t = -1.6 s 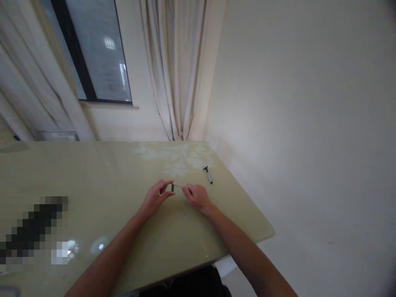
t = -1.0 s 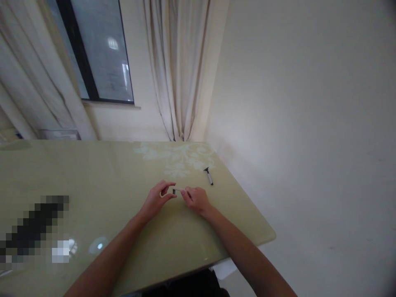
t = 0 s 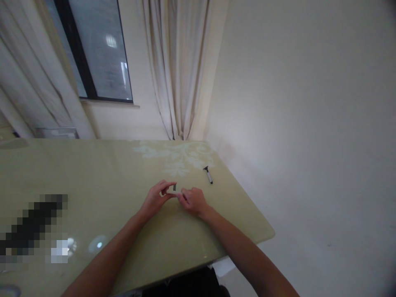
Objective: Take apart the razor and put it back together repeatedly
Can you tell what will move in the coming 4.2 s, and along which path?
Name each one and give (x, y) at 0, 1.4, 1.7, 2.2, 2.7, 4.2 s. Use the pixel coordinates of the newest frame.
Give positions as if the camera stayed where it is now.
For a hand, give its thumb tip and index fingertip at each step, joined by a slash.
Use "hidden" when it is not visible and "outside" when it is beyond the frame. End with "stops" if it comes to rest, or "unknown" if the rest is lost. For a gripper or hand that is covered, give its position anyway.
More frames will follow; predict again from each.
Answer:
white toothbrush with dark bristles: (182, 196) (184, 189) (185, 188) (184, 188) (183, 189) (183, 193)

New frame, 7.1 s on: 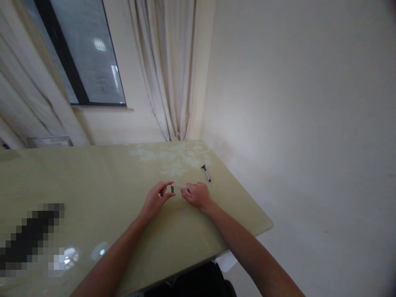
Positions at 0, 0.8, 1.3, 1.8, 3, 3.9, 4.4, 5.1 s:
small dark green razor cartridge: (173, 189) (173, 187) (173, 189) (172, 187) (171, 188) (172, 189) (176, 184) (199, 173)
white toothbrush with dark bristles: (183, 188) (183, 189) (183, 189) (182, 190) (181, 188) (182, 189) (200, 159) (215, 171)
left hand: (174, 191)/(173, 182) (175, 191)/(173, 183) (174, 191)/(173, 183) (173, 190)/(172, 182) (173, 191)/(172, 182) (173, 191)/(173, 184) (176, 188)/(176, 181) (200, 177)/(197, 173)
right hand: (180, 191)/(187, 193) (181, 191)/(188, 193) (180, 190)/(187, 193) (179, 192)/(187, 194) (178, 191)/(186, 193) (178, 191)/(186, 194) (201, 160)/(201, 161) (217, 172)/(216, 174)

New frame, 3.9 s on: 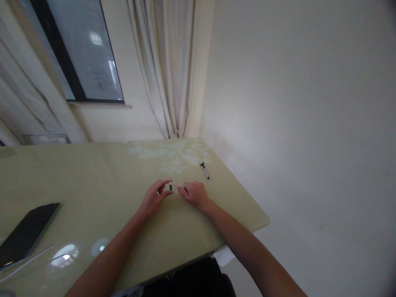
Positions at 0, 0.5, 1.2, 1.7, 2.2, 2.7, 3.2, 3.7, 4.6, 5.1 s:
small dark green razor cartridge: (171, 187) (175, 182) (198, 171) (196, 171) (195, 173) (195, 173) (195, 173) (195, 173) (162, 175) (158, 181)
white toothbrush with dark bristles: (181, 187) (199, 157) (214, 170) stops
left hand: (172, 189)/(172, 182) (175, 186)/(175, 179) (199, 175)/(197, 171) (197, 176)/(194, 172) unknown
right hand: (178, 189)/(185, 192) (200, 158)/(200, 159) (216, 170)/(215, 172) (216, 171)/(215, 169) (180, 189)/(181, 188) (175, 207)/(182, 201) (177, 201)/(184, 199) (194, 177)/(195, 173) (165, 180)/(164, 176) (199, 167)/(199, 163)

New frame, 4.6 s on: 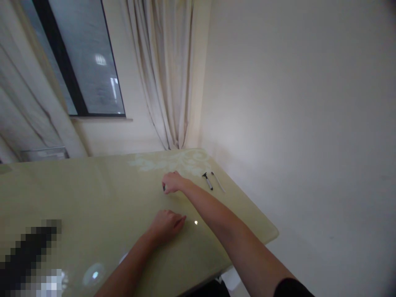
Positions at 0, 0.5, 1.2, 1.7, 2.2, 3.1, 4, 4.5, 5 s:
small dark green razor cartridge: (164, 187) (161, 194) (161, 194) (161, 194) (161, 194) hidden (144, 194) stops
white toothbrush with dark bristles: (218, 182) (216, 181) (215, 180) (216, 180) (214, 179) (188, 183) (177, 189) (177, 188) (186, 190)
silver and black razor handle: (209, 182) (206, 182) (203, 181) (172, 188) (177, 188) (156, 191) stops
small dark green razor cartridge: (204, 174) (202, 175) (199, 175) (168, 181) (176, 179) (155, 183) stops
left hand: (184, 216)/(177, 227) (185, 214)/(178, 223) (209, 185)/(203, 187) (177, 193)/(173, 198) (179, 192)/(176, 196) (157, 196)/(152, 203) (145, 196)/(141, 199) (152, 194)/(149, 200) (157, 199)/(151, 206)
right hand: (167, 193)/(166, 188) (201, 177)/(200, 174) (215, 182)/(214, 182) (214, 182)/(214, 182) (215, 182)/(214, 182) (190, 186)/(188, 184) (176, 192)/(175, 188) (174, 193)/(174, 187) (181, 189)/(181, 187)

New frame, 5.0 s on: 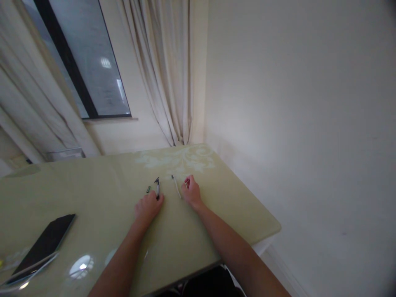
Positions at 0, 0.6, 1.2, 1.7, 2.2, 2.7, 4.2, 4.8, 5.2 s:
silver and black razor handle: (159, 189) (171, 183) (180, 182) (176, 194) (178, 195) (180, 193) (202, 174) (194, 178) (187, 184)
small dark green razor cartridge: (157, 180) (170, 169) (175, 175) (168, 187) (169, 188) (161, 183) hidden hidden (202, 177)
left hand: (162, 194)/(156, 201) (170, 192)/(168, 197) (165, 185)/(168, 186) (170, 190)/(172, 183) (171, 192)/(173, 185) (164, 188)/(165, 181) unknown
right hand: (184, 185)/(184, 183) (181, 178)/(177, 182) (179, 180)/(176, 187) (173, 186)/(171, 201) (173, 187)/(176, 201) (175, 185)/(178, 199) (203, 165)/(200, 178) (196, 168)/(193, 181) (187, 175)/(185, 188)

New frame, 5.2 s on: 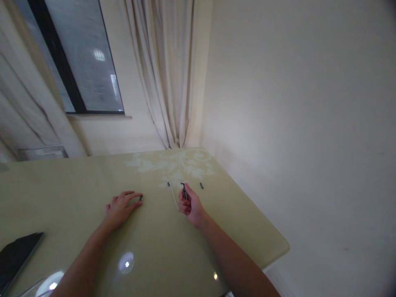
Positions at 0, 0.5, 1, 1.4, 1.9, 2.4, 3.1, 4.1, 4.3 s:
small dark green razor cartridge: (140, 198) (168, 199) (169, 201) (168, 201) (162, 196) (162, 197) (161, 201) stops
silver and black razor handle: (185, 192) (179, 197) (179, 197) (179, 197) (172, 206) (168, 205) stops
left hand: (140, 200)/(141, 196) (168, 205)/(168, 197) (169, 209)/(168, 199) (169, 210)/(168, 198) (160, 206)/(163, 195) (160, 208)/(165, 197) (162, 213)/(164, 201) (157, 213)/(161, 201) (158, 212)/(163, 199)
right hand: (185, 182)/(183, 198) (170, 199)/(168, 205) (170, 203)/(170, 208) (171, 201)/(168, 208) (173, 197)/(166, 216) (170, 200)/(167, 220) (169, 203)/(161, 222) stops

